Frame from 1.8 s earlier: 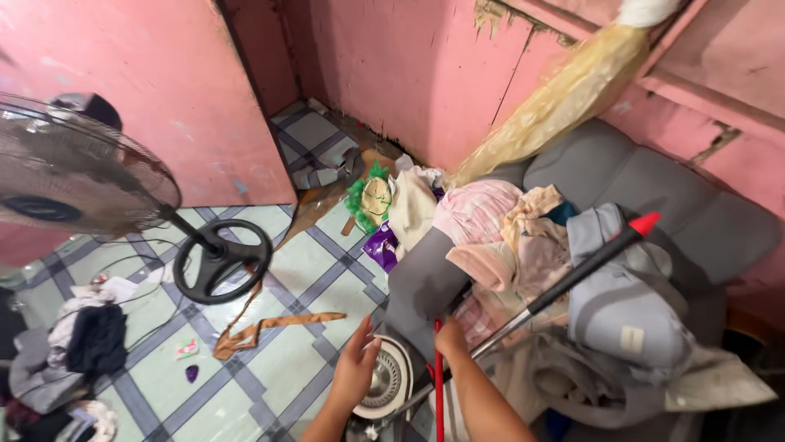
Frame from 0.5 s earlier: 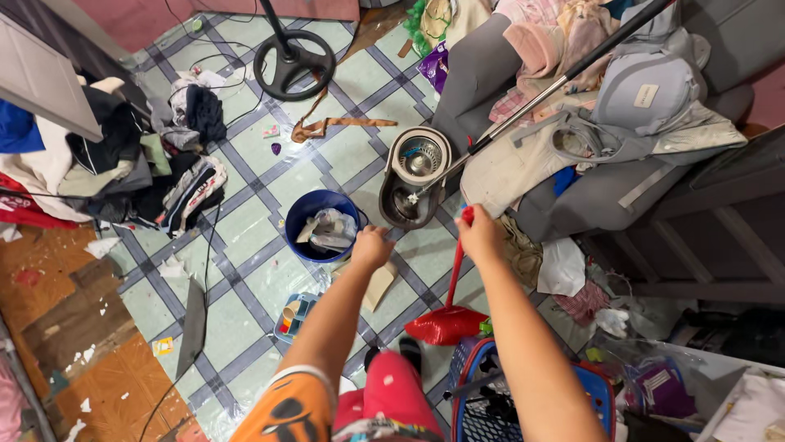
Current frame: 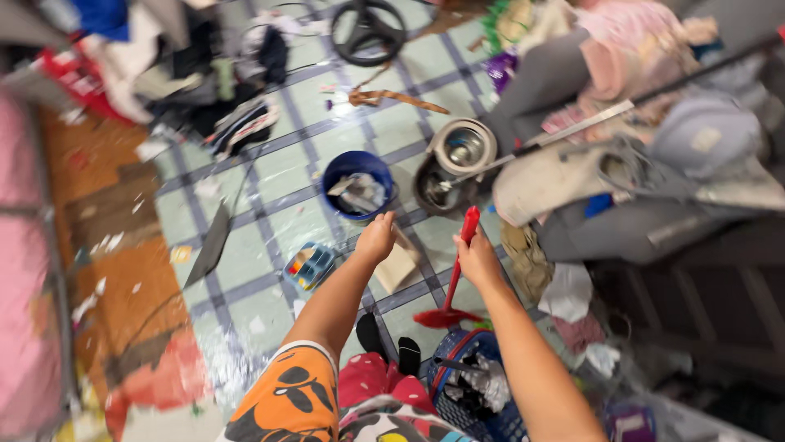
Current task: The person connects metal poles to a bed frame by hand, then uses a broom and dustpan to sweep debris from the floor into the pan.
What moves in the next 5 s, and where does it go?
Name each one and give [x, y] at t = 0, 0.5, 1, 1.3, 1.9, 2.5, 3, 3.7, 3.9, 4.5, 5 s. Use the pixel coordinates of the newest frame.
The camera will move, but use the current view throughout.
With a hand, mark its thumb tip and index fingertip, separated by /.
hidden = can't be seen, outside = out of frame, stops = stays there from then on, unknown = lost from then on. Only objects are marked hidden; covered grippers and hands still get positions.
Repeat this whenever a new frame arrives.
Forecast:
red broom: [455, 277] [300, 356] [48, 411] outside outside outside outside outside outside outside outside
beige long-handled dustpan: [395, 260] [282, 362] outside outside outside outside outside outside outside outside outside
left hand: [392, 233]/[392, 214] [209, 302]/[190, 298] outside outside outside outside outside outside outside outside outside
right hand: [457, 234]/[466, 224] [252, 305]/[261, 289] outside/[13, 364] outside outside outside outside outside outside outside outside

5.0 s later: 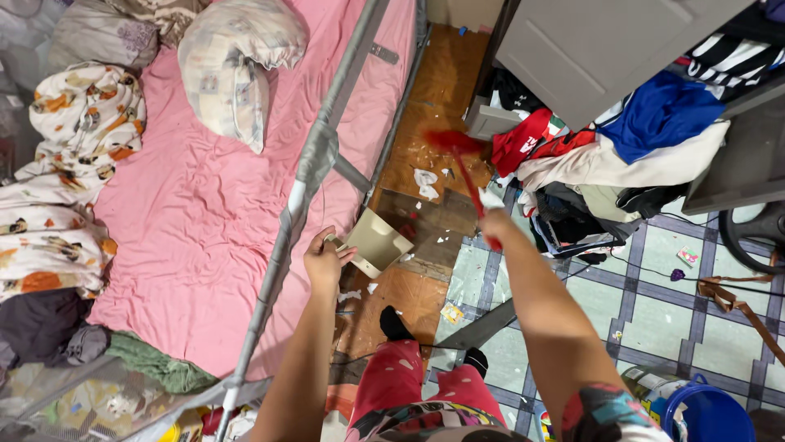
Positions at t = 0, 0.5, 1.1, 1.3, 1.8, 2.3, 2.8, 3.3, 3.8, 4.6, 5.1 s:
red broom: [471, 187] [554, 253] [577, 302] [586, 280] [541, 259] [569, 310] [525, 297] [465, 276] [526, 339] [522, 391] outside
beige long-handled dustpan: [372, 244] [403, 291] [422, 323] [422, 317] [420, 315] [420, 320] [410, 332] [397, 349] [400, 368] [394, 394] [387, 391]
crumpled white tissue: [426, 183] [426, 183] [464, 277] [453, 310] [453, 310] [453, 310] [453, 310] [453, 310] hidden hidden hidden
crumpled white tissue: [492, 196] [520, 216] [486, 245] [483, 232] [479, 203] [415, 263] [420, 286] [384, 234] [379, 344] [381, 352] [418, 320]
left hand: [331, 244]/[334, 230] [354, 320]/[353, 300] [391, 340]/[389, 322] [388, 332]/[387, 318] [396, 329]/[386, 321] [396, 338]/[381, 328] [387, 365]/[371, 361] [372, 382]/[352, 377] [378, 400]/[362, 394] [374, 401]/[358, 393] [371, 402]/[355, 391]
right hand: [472, 221]/[478, 216] [614, 298]/[599, 281] [654, 344]/[634, 326] [657, 336]/[641, 315] [567, 308]/[565, 296] [667, 366]/[648, 342] [594, 336]/[573, 311] [512, 315]/[494, 299] [623, 378]/[597, 345] outside/[593, 421] outside

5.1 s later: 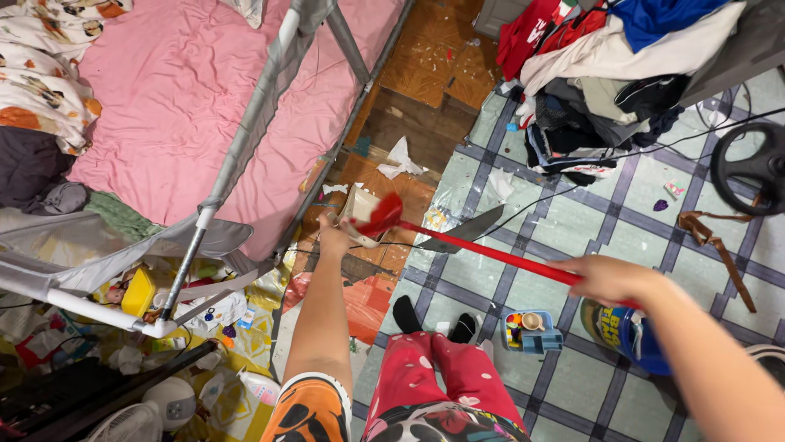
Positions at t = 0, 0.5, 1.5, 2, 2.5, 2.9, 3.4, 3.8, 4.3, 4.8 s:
red broom: [485, 250] [482, 189] [406, 238] [399, 220] [444, 244] [424, 310] [551, 266] [509, 296] [543, 289] [539, 310]
beige long-handled dustpan: [361, 215] [368, 214] [332, 268] [329, 269] [327, 277] [334, 295] [377, 262] [414, 243] stops
crumpled white tissue: [400, 160] [400, 160] [364, 216] [343, 223] [344, 235] [353, 245] [363, 256] hidden hidden hidden
crumpled white tissue: [500, 185] [500, 185] [500, 185] [500, 185] [500, 185] [500, 185] [500, 185] [497, 198] [465, 180] [422, 207]
left hand: [344, 220]/[330, 210] [341, 220]/[325, 211] [298, 280]/[281, 287] [302, 285]/[280, 292] [294, 305]/[278, 306] [303, 292]/[278, 285] [348, 257]/[335, 247] [400, 235]/[388, 222] [395, 239]/[382, 226] [385, 244]/[370, 231]
right hand: [576, 296]/[551, 263] [516, 242]/[509, 222] [474, 251]/[452, 236] [451, 251]/[437, 230] [516, 276]/[500, 253] [476, 350]/[466, 326] [591, 338]/[590, 310] [533, 358]/[529, 337] [576, 373]/[568, 348] [623, 397]/[604, 369]

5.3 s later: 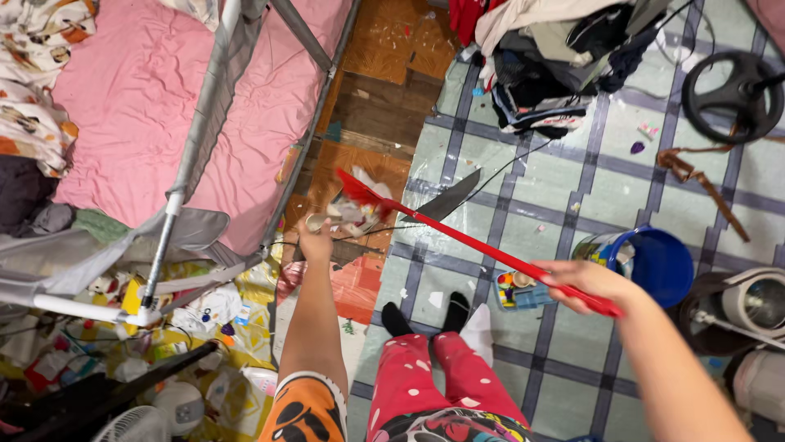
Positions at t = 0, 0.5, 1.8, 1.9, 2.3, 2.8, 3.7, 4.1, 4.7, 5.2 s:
red broom: [472, 243] [498, 204] [463, 276] [482, 278] [588, 326] [762, 441] outside outside [739, 369] [553, 307]
beige long-handled dustpan: [350, 215] [372, 227] [364, 266] [369, 264] [424, 268] [632, 293] [770, 324] [757, 321] [591, 291] [411, 336]
crumpled white tissue: [372, 188] [385, 202] [365, 270] [366, 269] [424, 264] [638, 285] [760, 368] hidden hidden hidden
left hand: [328, 219]/[310, 213] [331, 234]/[313, 233] [338, 284]/[344, 282] [337, 291]/[346, 289] [375, 311]/[377, 318] [524, 348]/[516, 341] [626, 395]/[629, 357] [612, 403]/[613, 364] [523, 378]/[518, 375] [394, 389]/[400, 397]
right hand: [548, 279]/[532, 268] [593, 245]/[587, 227] [550, 344]/[540, 319] [565, 367]/[559, 336] [597, 432]/[596, 410] outside outside outside outside [584, 384]/[581, 351]

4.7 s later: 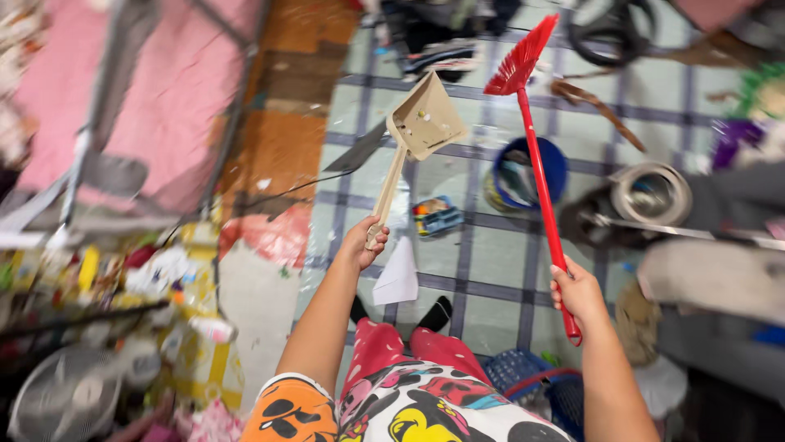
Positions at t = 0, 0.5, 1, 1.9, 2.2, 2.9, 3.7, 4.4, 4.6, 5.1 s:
red broom: [537, 166] [413, 166] [349, 244] [339, 266] [346, 246] [288, 316] [272, 312] [288, 344] [294, 337] [346, 292]
beige long-handled dustpan: [420, 129] [299, 216] [295, 249] [270, 257] [271, 280] [247, 322] [230, 339] [241, 337] [235, 334] [272, 233]
white sheet of paper: [397, 276] [397, 276] [397, 276] [311, 265] [303, 267] [241, 300] [223, 299] [227, 300] [236, 291] [274, 185]
left hand: [377, 217]/[378, 219] [288, 262]/[295, 270] [279, 259]/[285, 262] [260, 260]/[269, 258] [225, 304]/[233, 305] [197, 364]/[209, 362] [193, 379]/[205, 376] [211, 344]/[226, 346] [217, 343]/[229, 341] [253, 292]/[265, 293]
right hand: [552, 270]/[553, 253] [443, 224]/[442, 201] [394, 270]/[392, 258] [390, 288]/[389, 277] [403, 303]/[399, 276] [334, 347]/[337, 323] [313, 331]/[318, 314] [326, 355]/[323, 340] [337, 356]/[335, 340] [402, 354]/[404, 324]

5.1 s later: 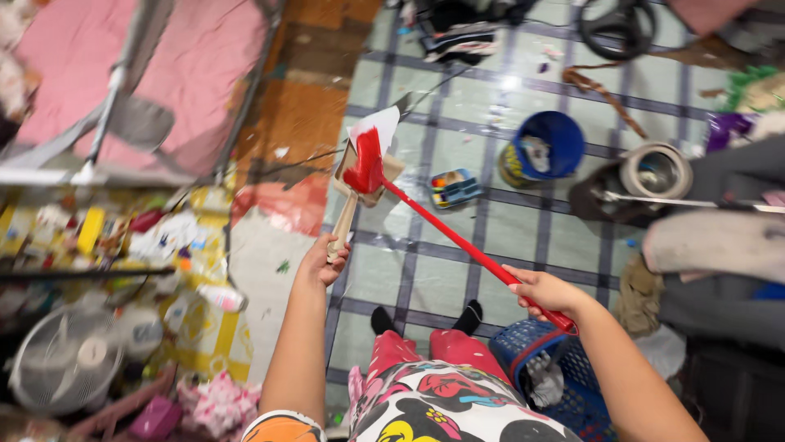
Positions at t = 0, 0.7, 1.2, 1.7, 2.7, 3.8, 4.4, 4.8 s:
red broom: [448, 233] [662, 243] [674, 239] [700, 243] [740, 243] [703, 210] [511, 132] [432, 83]
beige long-handled dustpan: [358, 179] [581, 121] [616, 106] [624, 94] [627, 87] [590, 65] [374, 97] [331, 91]
white sheet of paper: [377, 126] [593, 98] [594, 117] [582, 123] [550, 139] stops
left hand: [335, 237]/[344, 240] [559, 170]/[553, 169] [587, 186]/[568, 155] [577, 191]/[560, 188] [546, 199]/[534, 184] [546, 178]/[541, 181] [382, 161]/[381, 167] [330, 143]/[332, 146]
right hand: [514, 289]/[506, 265] [725, 329]/[705, 304] [724, 318]/[701, 299] [749, 321]/[729, 303] [781, 308]/[762, 291] [753, 293]/[739, 270] [563, 178]/[549, 164] [483, 145]/[482, 123]

